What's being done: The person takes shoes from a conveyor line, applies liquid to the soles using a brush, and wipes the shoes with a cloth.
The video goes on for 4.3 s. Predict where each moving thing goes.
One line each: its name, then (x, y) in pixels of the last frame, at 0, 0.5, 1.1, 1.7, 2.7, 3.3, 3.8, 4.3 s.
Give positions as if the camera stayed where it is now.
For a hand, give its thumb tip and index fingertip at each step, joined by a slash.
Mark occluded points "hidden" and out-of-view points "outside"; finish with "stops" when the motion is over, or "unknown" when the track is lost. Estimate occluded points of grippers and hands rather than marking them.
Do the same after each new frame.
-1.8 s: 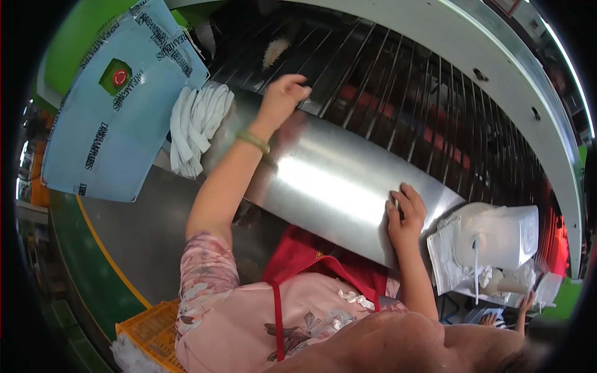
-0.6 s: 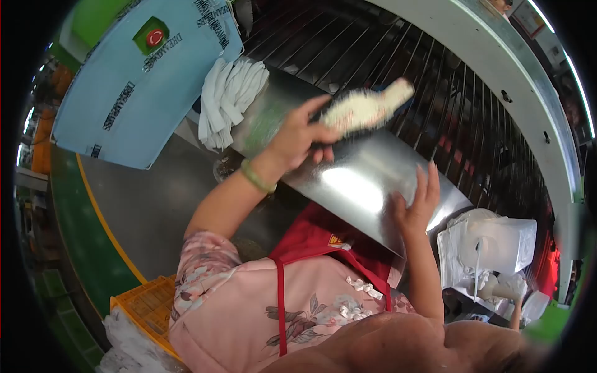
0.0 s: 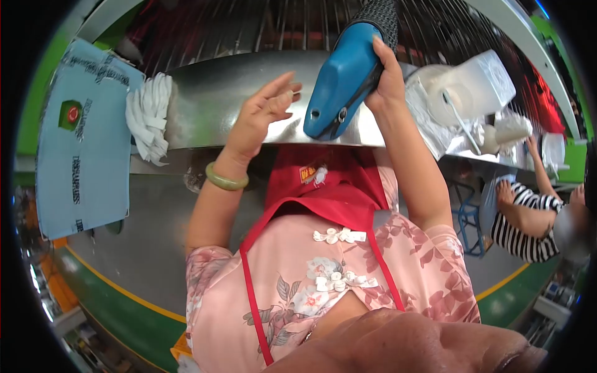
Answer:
black woven shoe on blue last: (353, 63) (368, 90) (383, 89) (425, 123) (400, 135) (404, 141) (398, 131) (396, 136)
left hand: (288, 94)/(290, 74) (345, 139)/(337, 97) (360, 154)/(356, 105) (389, 142)/(401, 119) (384, 127)/(392, 120) (401, 127)/(404, 121) (391, 119)/(393, 115) (374, 125)/(380, 124)
right hand: (372, 40)/(359, 39) (388, 59)/(369, 58) (397, 64)/(365, 57) (396, 114)/(425, 93) outside outside outside outside

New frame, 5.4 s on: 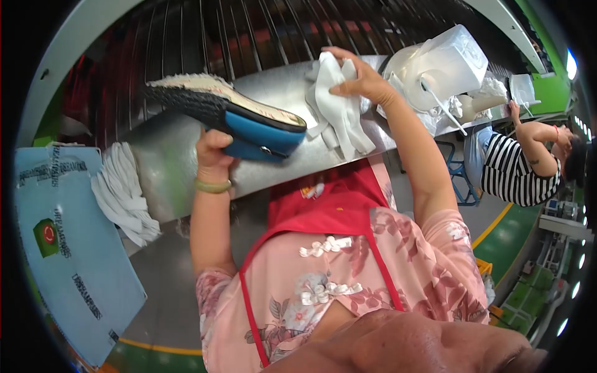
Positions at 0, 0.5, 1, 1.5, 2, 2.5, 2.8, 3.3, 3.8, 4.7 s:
black woven shoe on blue last: (231, 114) (243, 115) (236, 133) (218, 147) (252, 147) (262, 143) (271, 139) (287, 136) (327, 124) (327, 118)
bunch of white cloth strips: (338, 104) (348, 105) (365, 105) stops
light blue toothbrush: (442, 106) (442, 106) (442, 106) (438, 99) (444, 102) (439, 104) (440, 100) (440, 98) (404, 88) (356, 108)
left hand: (224, 142)/(231, 100) (226, 140)/(231, 105) (237, 167)/(221, 106) (258, 150)/(222, 118) (290, 141)/(261, 107) (299, 136)/(273, 104) (309, 130)/(286, 97) (325, 125)/(299, 94) (333, 104)/(301, 81) (323, 99)/(300, 84)
right hand: (335, 93)/(325, 53) (348, 108)/(359, 73) (437, 105)/(446, 89) (450, 112)/(451, 108) (454, 113)/(455, 113) (449, 114)/(449, 113) (450, 110)/(440, 114) (449, 110)/(451, 105) (419, 100)/(404, 103) (381, 133)/(375, 124)

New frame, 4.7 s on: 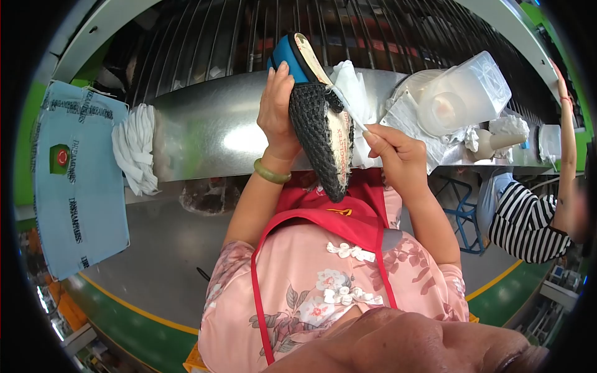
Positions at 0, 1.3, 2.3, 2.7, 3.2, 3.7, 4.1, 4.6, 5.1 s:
black woven shoe on blue last: (315, 114) (328, 132) (322, 121) (320, 118) (313, 105) (307, 86) (295, 78) (306, 101) (310, 99)
light blue toothbrush: (349, 110) (357, 74) (357, 108) (354, 126) (342, 98) (353, 108) (326, 36) (371, 100) (449, 128)
left hand: (317, 97)/(293, 78) (336, 117)/(307, 92) (321, 100)/(302, 74) (317, 97)/(299, 73) (308, 86)/(287, 59) (304, 98)/(287, 54) (294, 142)/(292, 59) (273, 105)/(319, 97) (266, 107)/(322, 90)
right hand: (367, 138)/(365, 129) (375, 95)/(376, 86) (373, 127)/(373, 118) (369, 151)/(367, 140) (360, 126)/(358, 118) (363, 129)/(358, 113) (342, 56)/(339, 43) (397, 116)/(394, 108) (458, 137)/(463, 137)

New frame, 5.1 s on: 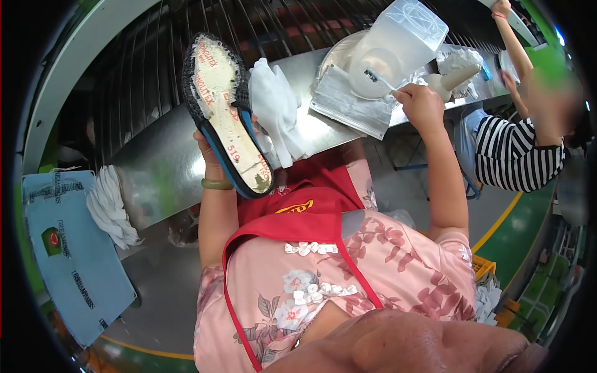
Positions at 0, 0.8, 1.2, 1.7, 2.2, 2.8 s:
black woven shoe on blue last: (225, 114) (250, 103) (255, 108) (252, 107) (252, 108) (243, 104)
light blue toothbrush: (386, 85) (336, 64) (273, 50) (278, 32) (273, 65) (270, 84)
left hand: (187, 138)/(236, 99) (224, 140)/(251, 85) (229, 148)/(257, 96) (220, 143)/(255, 93) (223, 135)/(258, 92) (220, 121)/(245, 86)
right hand: (399, 91)/(406, 89) (355, 76)/(342, 81) (288, 67)/(287, 61) (297, 48)/(300, 39) (293, 74)/(293, 64) (293, 89)/(290, 80)

